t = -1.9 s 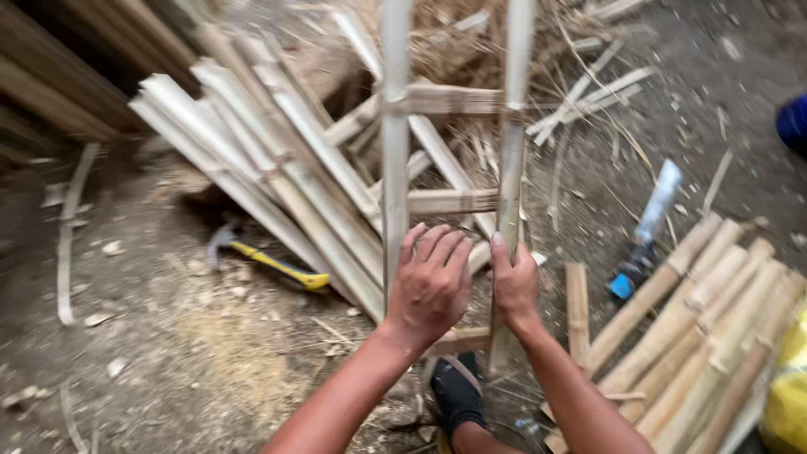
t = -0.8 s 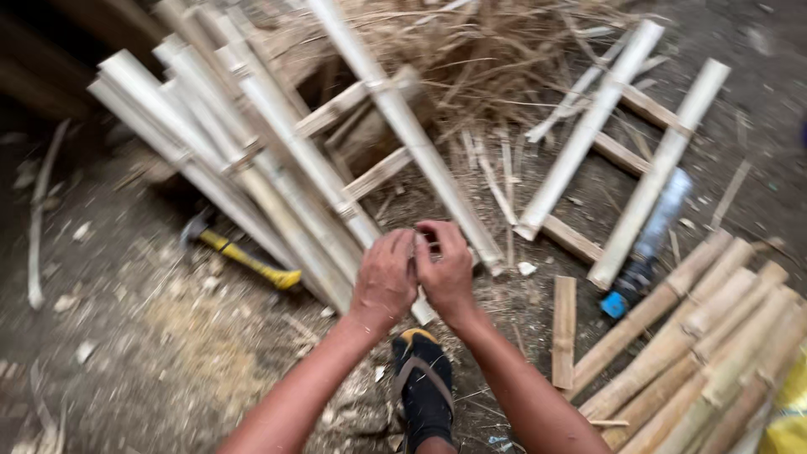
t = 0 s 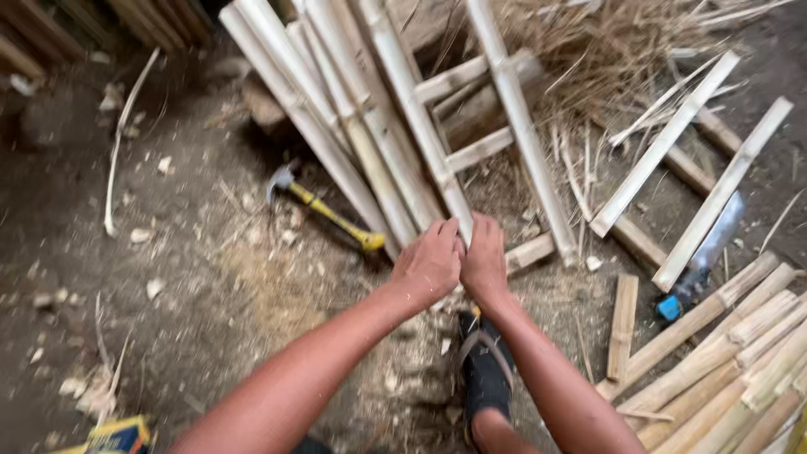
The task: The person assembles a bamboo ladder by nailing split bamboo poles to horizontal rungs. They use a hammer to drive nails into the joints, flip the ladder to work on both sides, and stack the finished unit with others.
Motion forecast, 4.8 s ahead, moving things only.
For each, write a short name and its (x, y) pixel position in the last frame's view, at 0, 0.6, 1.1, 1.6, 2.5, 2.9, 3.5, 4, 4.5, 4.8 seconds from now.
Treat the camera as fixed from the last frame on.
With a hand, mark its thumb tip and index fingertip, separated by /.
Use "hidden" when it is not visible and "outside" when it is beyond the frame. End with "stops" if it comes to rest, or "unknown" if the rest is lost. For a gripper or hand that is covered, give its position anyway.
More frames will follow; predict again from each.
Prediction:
bamboo ladder frame: (479, 150) (452, 143) (290, 200) (261, 243) (279, 186) stops
yellow and black claw hammer: (323, 209) (323, 209) (323, 209) (338, 183) (264, 275) (190, 339) (174, 357) stops
short bamboo slat: hidden hidden outside outside outside outside outside outside (211, 391) (243, 363)
short bamboo slat: hidden hidden outside outside outside outside outside outside (162, 372) (199, 303)
short bamboo slat: hidden hidden outside outside outside outside outside outside (188, 383) (215, 319)
left hand: (455, 249)/(452, 228) (380, 277)/(376, 252) (284, 253)/(293, 249) (261, 297)/(268, 298) (228, 313)/(238, 311) (130, 434)/(122, 423) outside outside (216, 397)/(190, 395) (229, 346)/(204, 337)
right hand: (462, 243)/(475, 216) (443, 272)/(449, 252) (315, 274)/(308, 261) (367, 214)/(371, 206) (285, 328)/(283, 301) (180, 422)/(174, 391) outside outside (298, 359)/(296, 334) (308, 318)/(289, 312)

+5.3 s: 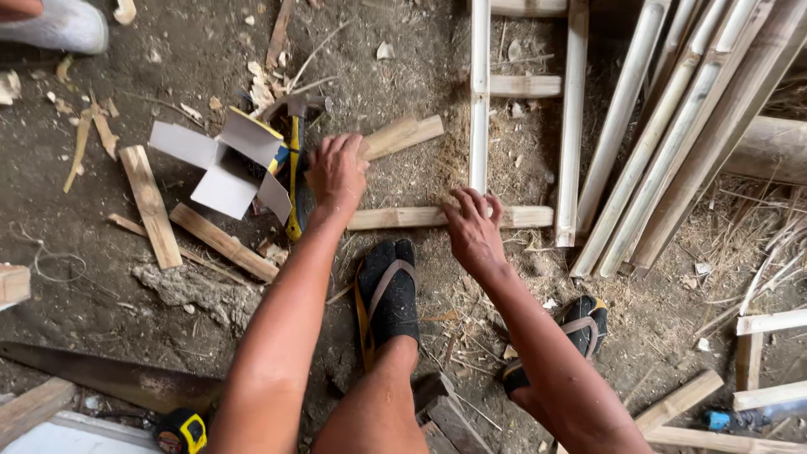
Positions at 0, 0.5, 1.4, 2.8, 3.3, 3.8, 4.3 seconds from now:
short bamboo slat: (406, 218) (411, 210) (374, 243) stops
short bamboo slat: (393, 136) (377, 132) (377, 132) (351, 84) (345, 74) (336, 79) (336, 79)
short bamboo slat: (375, 148) (361, 168) (377, 171) (350, 159) (350, 159) (368, 165) (391, 55)
left hand: (367, 163)/(359, 134) (356, 228)/(363, 202) (351, 182)/(352, 162) (308, 109)/(307, 81) (308, 105)/(304, 74) (308, 165)/(311, 150) (319, 47)/(321, 20)
right hand: (454, 217)/(439, 198) (455, 239)/(460, 200) (413, 152)/(399, 127) (411, 118)/(411, 79) (425, 112)/(423, 90) (395, 152)/(387, 132) (425, 51)/(424, 22)

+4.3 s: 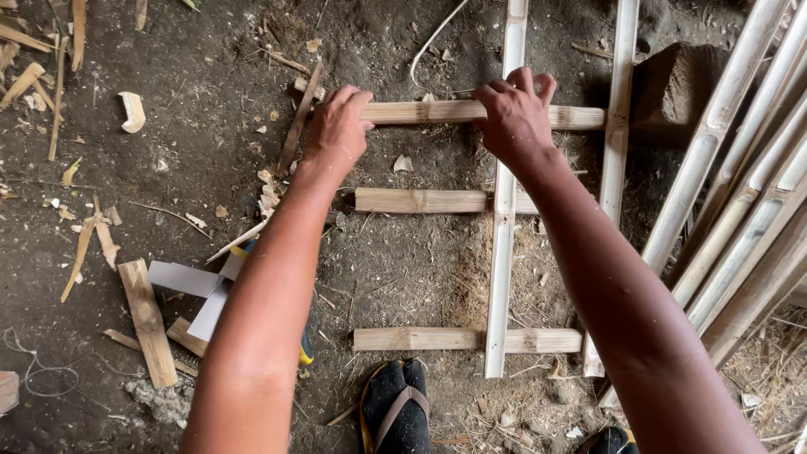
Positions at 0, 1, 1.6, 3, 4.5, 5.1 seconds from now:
short bamboo slat: (422, 112) (335, 78) (335, 78) hidden hidden hidden
left hand: (365, 124)/(367, 97) (573, 298)/(570, 292) outside outside outside outside
right hand: (474, 126)/(473, 99) (616, 349)/(613, 336) outside outside outside outside

